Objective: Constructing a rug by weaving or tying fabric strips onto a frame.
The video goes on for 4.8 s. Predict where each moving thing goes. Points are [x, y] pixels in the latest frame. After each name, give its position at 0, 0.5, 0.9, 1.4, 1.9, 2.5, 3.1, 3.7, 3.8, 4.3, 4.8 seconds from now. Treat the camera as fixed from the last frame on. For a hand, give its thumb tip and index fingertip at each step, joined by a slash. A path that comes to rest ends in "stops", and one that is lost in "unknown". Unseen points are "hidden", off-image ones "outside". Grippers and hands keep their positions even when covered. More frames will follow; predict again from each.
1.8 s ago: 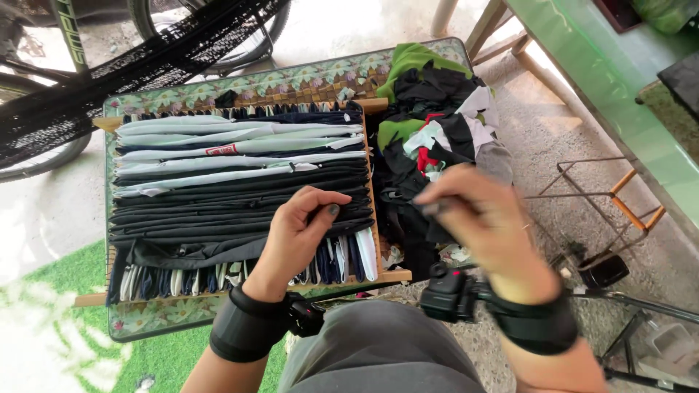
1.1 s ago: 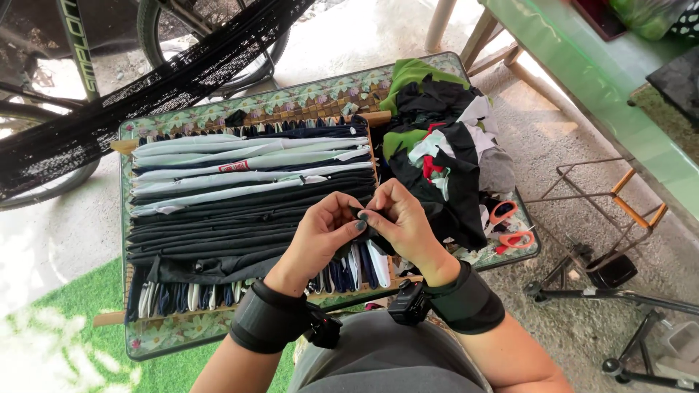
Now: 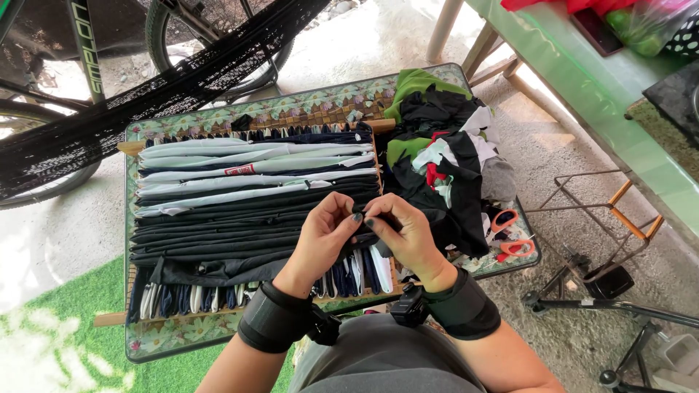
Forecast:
long black fabric strip: [242, 266] [243, 266] [245, 269] [238, 270] [233, 268] [226, 269] [233, 268] [235, 271] stops
left hand: [358, 216]/[354, 211] [358, 225]/[357, 219] [364, 237]/[361, 231] [349, 223]/[344, 223] [344, 217]/[344, 217] [354, 245]/[356, 240] [359, 238]/[354, 236] [347, 235]/[346, 232] [347, 235]/[348, 231] [351, 235]/[357, 230] [355, 237]/[361, 236]
right hand: [369, 222]/[373, 216] [379, 208]/[381, 211] [371, 214]/[370, 222] [366, 243]/[357, 228] [361, 248]/[355, 245] [366, 231]/[366, 228] [366, 233]/[369, 229] [363, 238]/[364, 226] [361, 239]/[364, 229] stops

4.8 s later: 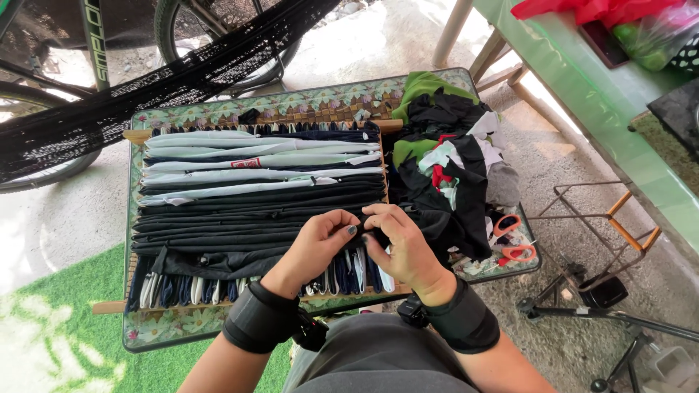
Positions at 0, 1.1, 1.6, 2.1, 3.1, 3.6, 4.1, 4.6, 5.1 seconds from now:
left hand: [356, 231]/[362, 230] [348, 226]/[347, 219] [353, 235]/[362, 230] [365, 239]/[365, 247] [355, 230]/[346, 237] [355, 228]/[354, 231] [362, 245]/[352, 254] [350, 232]/[352, 243] [346, 225]/[342, 232]
right hand: [367, 236]/[369, 226] [372, 253]/[373, 239] [383, 241]/[382, 228] [386, 244]/[387, 238] [364, 255]/[367, 253] [370, 256]/[381, 247] [374, 238]/[385, 231] [360, 250]/[364, 241] [363, 253]/[367, 251]

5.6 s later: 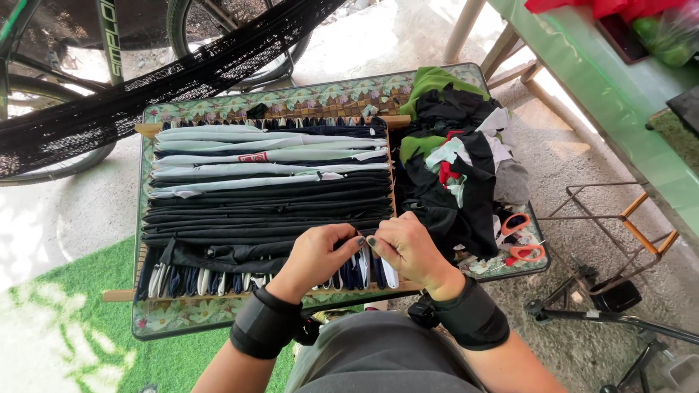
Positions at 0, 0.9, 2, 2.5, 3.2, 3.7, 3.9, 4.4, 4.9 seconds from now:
long black fabric strip: [247, 255] [248, 256] [251, 248] [248, 251] [248, 251] [255, 243] [246, 242] [264, 241] [264, 240]
orange-handled scissors: [510, 240] [510, 240] [510, 240] [510, 240] [510, 240] [510, 240] [510, 240] [511, 225] [534, 249]
left hand: [359, 242]/[358, 238] [350, 224]/[346, 229] [350, 239]/[350, 234] [357, 245]/[364, 249] [353, 235]/[346, 254] [350, 234]/[348, 227] [332, 230]/[334, 223] [340, 221]/[338, 214] [361, 210]/[361, 205]
right hand: [370, 242]/[383, 247] [359, 249]/[364, 246] [374, 234]/[388, 241] [370, 236]/[385, 244] [360, 249]/[365, 242] [396, 233]/[399, 229] [504, 227]/[506, 219] [520, 231]/[511, 214] [543, 268]/[543, 246]

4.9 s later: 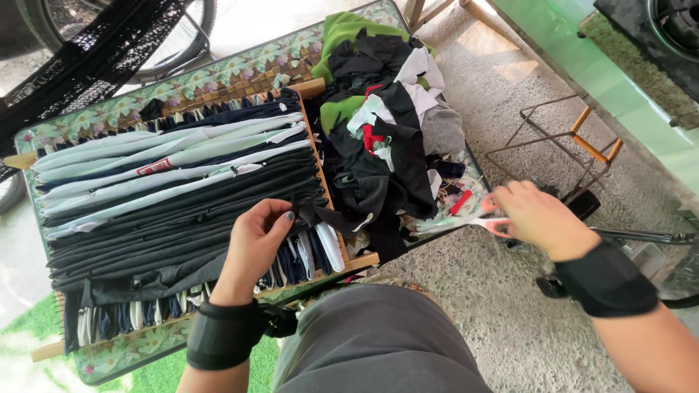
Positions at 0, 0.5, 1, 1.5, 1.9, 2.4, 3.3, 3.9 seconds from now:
long black fabric strip: [180, 277] [194, 279] [201, 285] [205, 288] [203, 287] [210, 285] [204, 291] [205, 292]
orange-handled scissors: [476, 219] [497, 264] [381, 253] [390, 250] [381, 239] [367, 242] stops
left hand: [288, 215]/[290, 208] [321, 219]/[319, 215] [339, 227]/[342, 222] [340, 229]/[343, 223] [324, 218]/[317, 228] [322, 211]/[327, 221] [331, 224]/[329, 216] [329, 224]/[329, 216]
right hand: [495, 230]/[493, 207] [484, 262]/[474, 243] [386, 286]/[390, 245] [392, 271]/[400, 260] [388, 260]/[395, 230] [378, 256]/[384, 236] [375, 261]/[375, 236] [372, 258]/[382, 249]

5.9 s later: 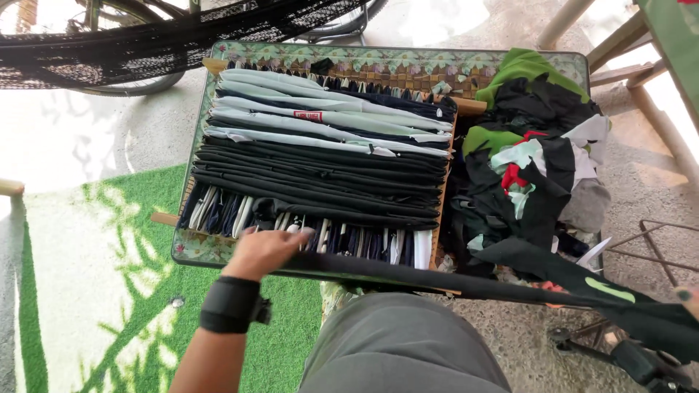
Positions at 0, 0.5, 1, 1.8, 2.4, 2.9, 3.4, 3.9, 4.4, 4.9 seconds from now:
long black fabric strip: [448, 281] [353, 243] [239, 241] [232, 221] [210, 202] [301, 238] [233, 212] [222, 213] [226, 211] [215, 209]
left hand: [300, 249]/[295, 238] [218, 238]/[212, 225] [182, 240]/[176, 242] [197, 207]/[209, 206] [158, 180]/[176, 182] [182, 200]/[197, 203] [165, 199]/[175, 188] [175, 193]/[181, 188] [188, 171]/[193, 170] [181, 171]/[181, 166]
right hand: [654, 289]/[656, 294] [497, 236]/[510, 231] [205, 213]/[205, 188] [193, 201]/[198, 196] [235, 227]/[238, 202] [464, 265]/[470, 254] [242, 195]/[254, 181] [190, 191]/[194, 189] [194, 175]/[200, 171] [188, 172]/[191, 167]

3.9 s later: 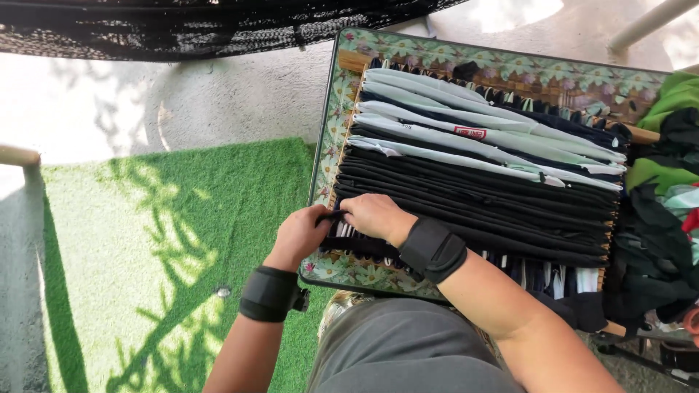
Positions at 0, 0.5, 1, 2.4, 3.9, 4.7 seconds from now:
long black fabric strip: [382, 250] [377, 245] [372, 244] [372, 204] [387, 241] [399, 242]
left hand: [328, 222]/[327, 213] [331, 192]/[331, 190] [329, 193]/[328, 187] [336, 188]/[325, 185] [326, 194]/[327, 193] [323, 190]/[325, 188]
right hand: [344, 220]/[342, 215] [342, 199]/[343, 193] [339, 196]/[340, 189] [386, 214]/[387, 210] [417, 260]/[400, 248] [433, 259]/[413, 247]

